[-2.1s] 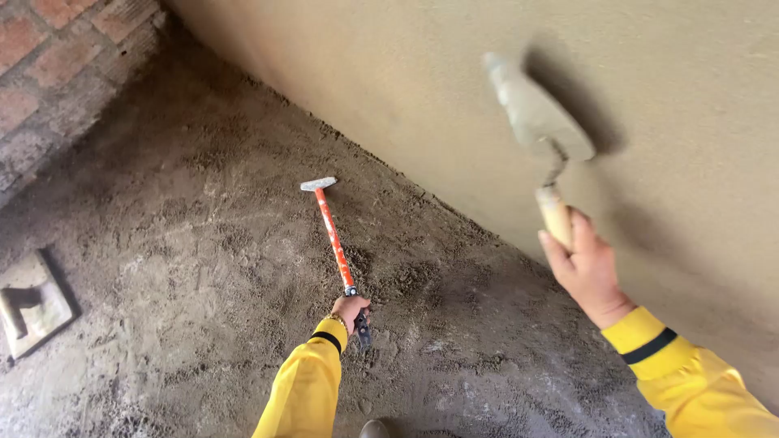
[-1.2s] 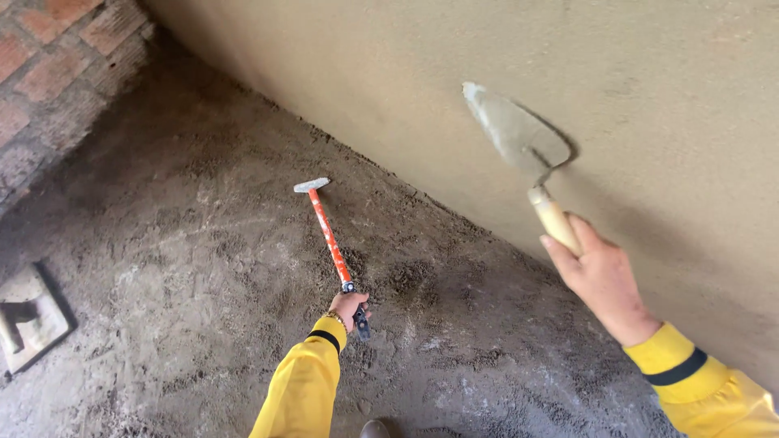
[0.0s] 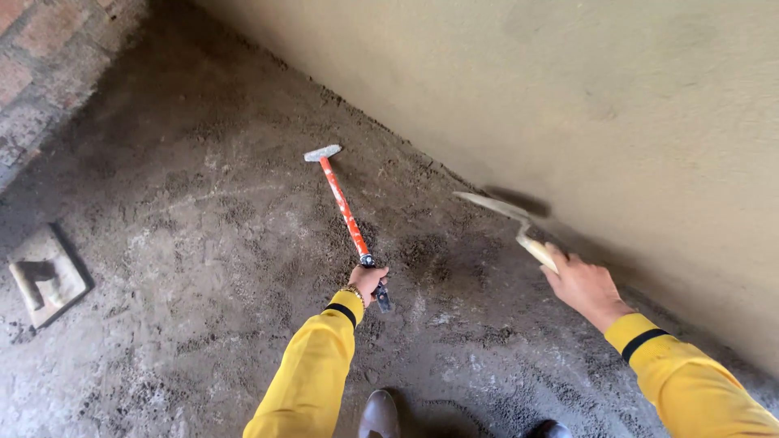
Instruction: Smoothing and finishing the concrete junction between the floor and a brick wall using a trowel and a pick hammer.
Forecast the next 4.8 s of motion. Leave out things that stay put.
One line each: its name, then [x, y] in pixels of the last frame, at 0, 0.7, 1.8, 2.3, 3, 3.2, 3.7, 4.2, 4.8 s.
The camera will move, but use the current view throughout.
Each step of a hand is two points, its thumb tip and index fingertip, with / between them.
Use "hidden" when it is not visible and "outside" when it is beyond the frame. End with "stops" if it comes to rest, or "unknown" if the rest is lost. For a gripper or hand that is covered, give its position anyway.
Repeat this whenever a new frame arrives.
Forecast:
pointed trowel with wooden handle: [514, 219] [503, 234] [460, 204] [483, 231] [412, 226] [390, 157] [383, 179] [418, 193] [475, 252]
red-handled hammer-like scraper: [349, 219] [357, 220] [360, 219] [361, 217] [350, 221] [324, 226] [309, 252] [283, 262] [343, 217]
left hand: [386, 268]/[382, 273] [404, 269]/[396, 271] [414, 283]/[401, 282] [414, 279]/[401, 279] [391, 282]/[382, 282] [347, 278]/[346, 285] [344, 309]/[339, 307] [297, 320]/[289, 318] [395, 250]/[391, 254]
right hand: [548, 270]/[548, 245] [528, 276]/[523, 246] [476, 246]/[474, 216] [502, 278]/[498, 247] [439, 267]/[437, 243] [401, 204]/[411, 180] [401, 227]/[407, 202] [443, 241]/[449, 215] [495, 317]/[507, 298]

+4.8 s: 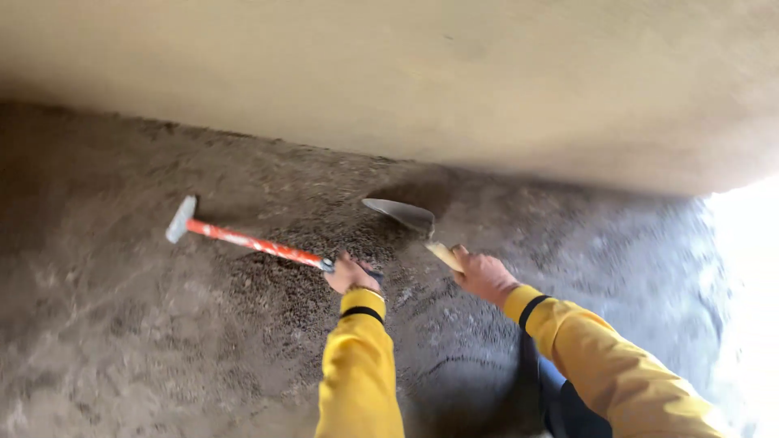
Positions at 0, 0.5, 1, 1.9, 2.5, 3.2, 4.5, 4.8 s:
pointed trowel with wooden handle: [414, 223] [679, 261] [718, 262] [650, 227] [591, 241] [504, 250] [498, 205] [492, 203]
red-handled hammer-like scraper: [268, 247] [327, 227] [344, 236] [489, 302] [407, 261] [415, 265] [367, 262] [353, 259]
left hand: [338, 256]/[335, 261] [412, 228]/[404, 236] [385, 240]/[382, 239] [484, 367]/[480, 358] [399, 322]/[393, 314] [395, 322]/[393, 322] [340, 321]/[335, 324] [326, 321]/[323, 322]
right hand: [456, 274]/[459, 251] [730, 332]/[695, 291] [697, 307]/[699, 296] [623, 289]/[635, 270] [571, 287]/[589, 278] [520, 309]/[527, 278] [474, 272]/[504, 241] [480, 271]/[499, 243]

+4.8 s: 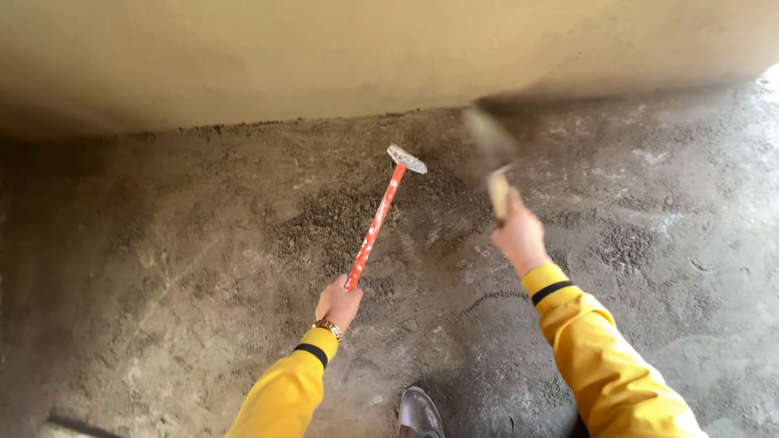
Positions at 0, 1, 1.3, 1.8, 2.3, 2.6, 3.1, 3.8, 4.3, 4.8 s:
pointed trowel with wooden handle: [493, 156] [624, 216] [477, 211] [434, 194] [375, 198] [301, 255] [292, 249] [320, 274] [353, 316] [392, 305]
red-handled hammer-like scraper: [371, 235] [401, 224] [397, 227] [329, 255] [265, 311] [226, 337] [259, 321] [250, 317] [266, 306] [276, 307]
left hand: [357, 293]/[355, 296] [391, 278]/[388, 284] [384, 281]/[383, 284] [334, 305]/[335, 302] [279, 369]/[281, 363] [256, 384]/[254, 380] [278, 376]/[280, 374] [270, 377]/[271, 372] [279, 365]/[280, 363] [286, 365]/[289, 358]
right hand: [495, 223]/[509, 193] [604, 260]/[614, 261] [488, 264]/[496, 252] [450, 243]/[456, 235] [408, 239]/[411, 218] [330, 297]/[343, 293] [307, 282]/[311, 282] [347, 302]/[347, 302] [395, 323]/[393, 318] [430, 309]/[429, 298]

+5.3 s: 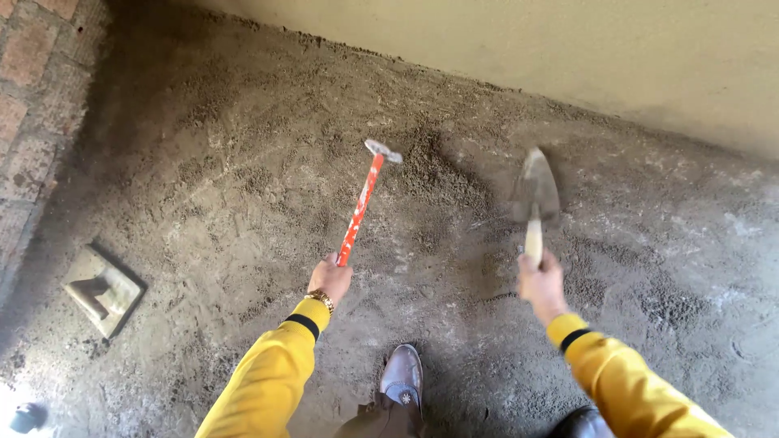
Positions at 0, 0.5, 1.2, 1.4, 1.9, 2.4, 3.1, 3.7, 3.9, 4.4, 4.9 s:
pointed trowel with wooden handle: [534, 201] [474, 159] [501, 157] [698, 199] [694, 211] [711, 204] [542, 184] [463, 181] [484, 156] [464, 169] [421, 179]
red-handled hammer-like scraper: [355, 223] [351, 235] [348, 218] [380, 197] [458, 237] [432, 225] [416, 225] [364, 242] [346, 241] [237, 281] [187, 279]
left hand: [348, 275]/[349, 270] [335, 285]/[337, 278] [319, 261]/[318, 258] [346, 251]/[340, 243] [414, 277]/[413, 273] [398, 272]/[396, 272] [388, 275]/[383, 274] [359, 290]/[357, 284] [353, 281]/[348, 279] [266, 295]/[261, 302] [262, 264]/[259, 265]
right hand: [518, 254]/[526, 251] [488, 221]/[500, 206] [514, 225]/[526, 203] [631, 247]/[642, 244] [652, 265]/[668, 256] [640, 248]/[657, 242] [542, 251]/[559, 221] [483, 240]/[493, 219] [490, 219]/[500, 196] [488, 227]/[496, 207] [447, 234]/[454, 210]

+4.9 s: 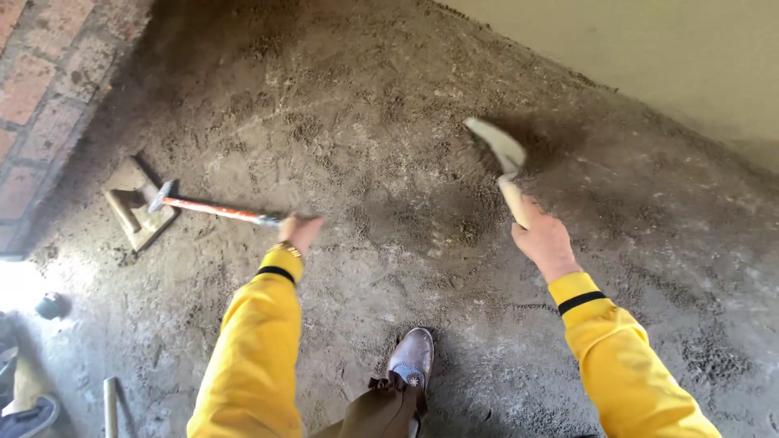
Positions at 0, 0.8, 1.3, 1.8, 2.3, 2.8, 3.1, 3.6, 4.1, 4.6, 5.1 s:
pointed trowel with wooden handle: [504, 161] [527, 146] [541, 145] [512, 167] [531, 193] [557, 207] [542, 206] stops
red-handled hammer-like scraper: [234, 213] [230, 198] [235, 202] [307, 159] [543, 201] [721, 302] outside outside outside outside outside
left hand: [306, 213]/[303, 215] [393, 204]/[390, 203] [298, 206]/[294, 218] [365, 190]/[357, 187] [461, 264]/[469, 259] [651, 361]/[666, 356] outside outside outside outside outside
right hand: [511, 225]/[523, 201] [534, 225]/[555, 202] [549, 215]/[559, 184] [531, 216]/[539, 195] [587, 251]/[589, 237] [686, 338]/[667, 327] outside outside outside outside outside

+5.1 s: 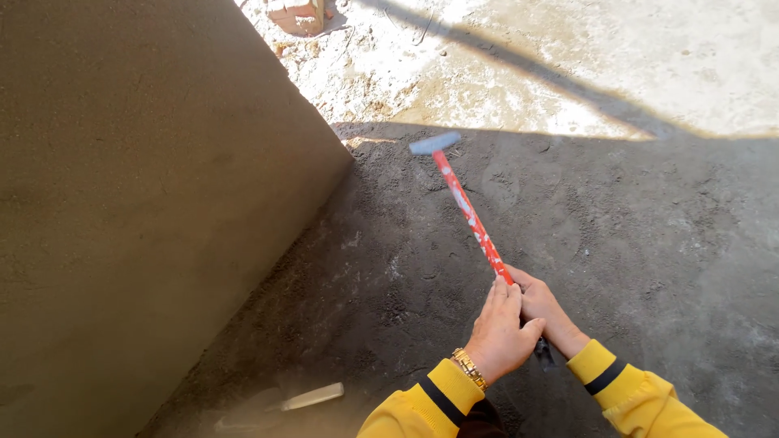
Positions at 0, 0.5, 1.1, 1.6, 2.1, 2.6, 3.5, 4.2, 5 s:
pointed trowel with wooden handle: [275, 408] [275, 408] [275, 408] [275, 408] [276, 375] outside outside outside outside
red-handled hammer-like scraper: [484, 241] [484, 238] [532, 203] [532, 203] hidden hidden hidden hidden hidden
left hand: [538, 325]/[513, 288] [555, 333]/[534, 305] [532, 303]/[518, 282] outside/[220, 424] outside outside outside outside outside
right hand: [503, 292]/[496, 268] [484, 287]/[487, 270] [453, 274]/[452, 245] [295, 401]/[297, 389] [306, 395]/[307, 372] outside outside outside outside

